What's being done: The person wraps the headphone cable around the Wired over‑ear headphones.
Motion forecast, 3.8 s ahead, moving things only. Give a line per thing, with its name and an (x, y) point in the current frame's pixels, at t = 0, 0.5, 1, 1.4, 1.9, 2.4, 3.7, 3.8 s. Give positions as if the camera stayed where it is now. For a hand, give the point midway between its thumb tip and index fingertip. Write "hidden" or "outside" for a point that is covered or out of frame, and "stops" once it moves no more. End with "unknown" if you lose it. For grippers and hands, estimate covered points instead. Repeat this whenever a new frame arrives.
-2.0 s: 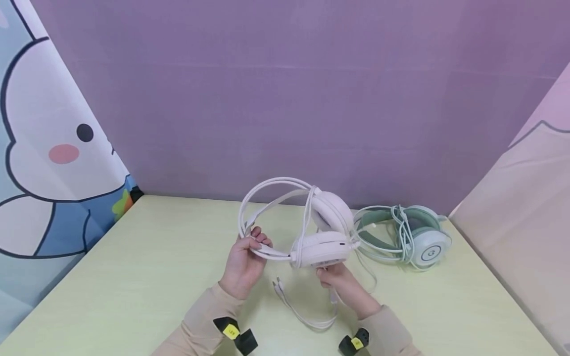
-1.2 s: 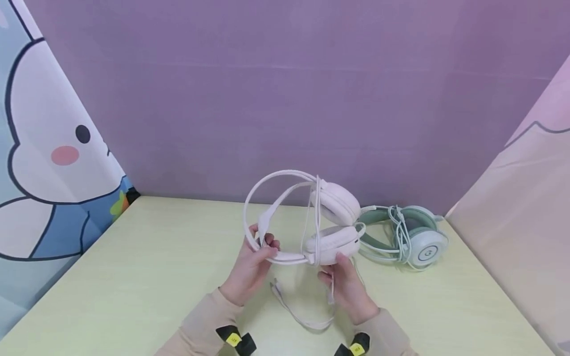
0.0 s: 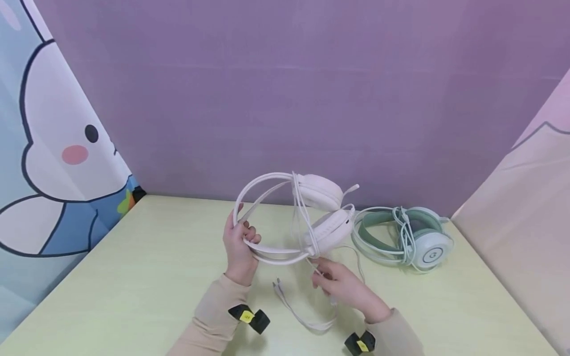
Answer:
white wired over-ear headphones: (297, 218) (298, 220) (298, 223) (299, 225) (303, 228) (306, 232) (314, 247) (314, 247)
left hand: (244, 216) (243, 216) (251, 223) (252, 224) (256, 226) stops
right hand: (308, 272) (323, 298) (350, 263) (360, 270) (372, 250) (378, 252) (410, 249) (411, 246)

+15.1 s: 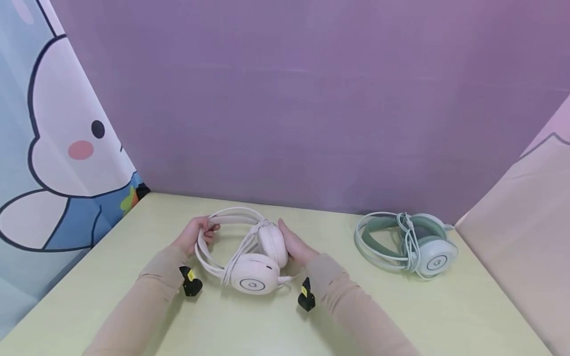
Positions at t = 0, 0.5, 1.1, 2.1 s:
white wired over-ear headphones: (243, 252) (237, 251) (227, 228) hidden
left hand: (213, 225) (212, 227) (188, 223) unknown
right hand: (272, 226) (257, 255) (247, 231) unknown

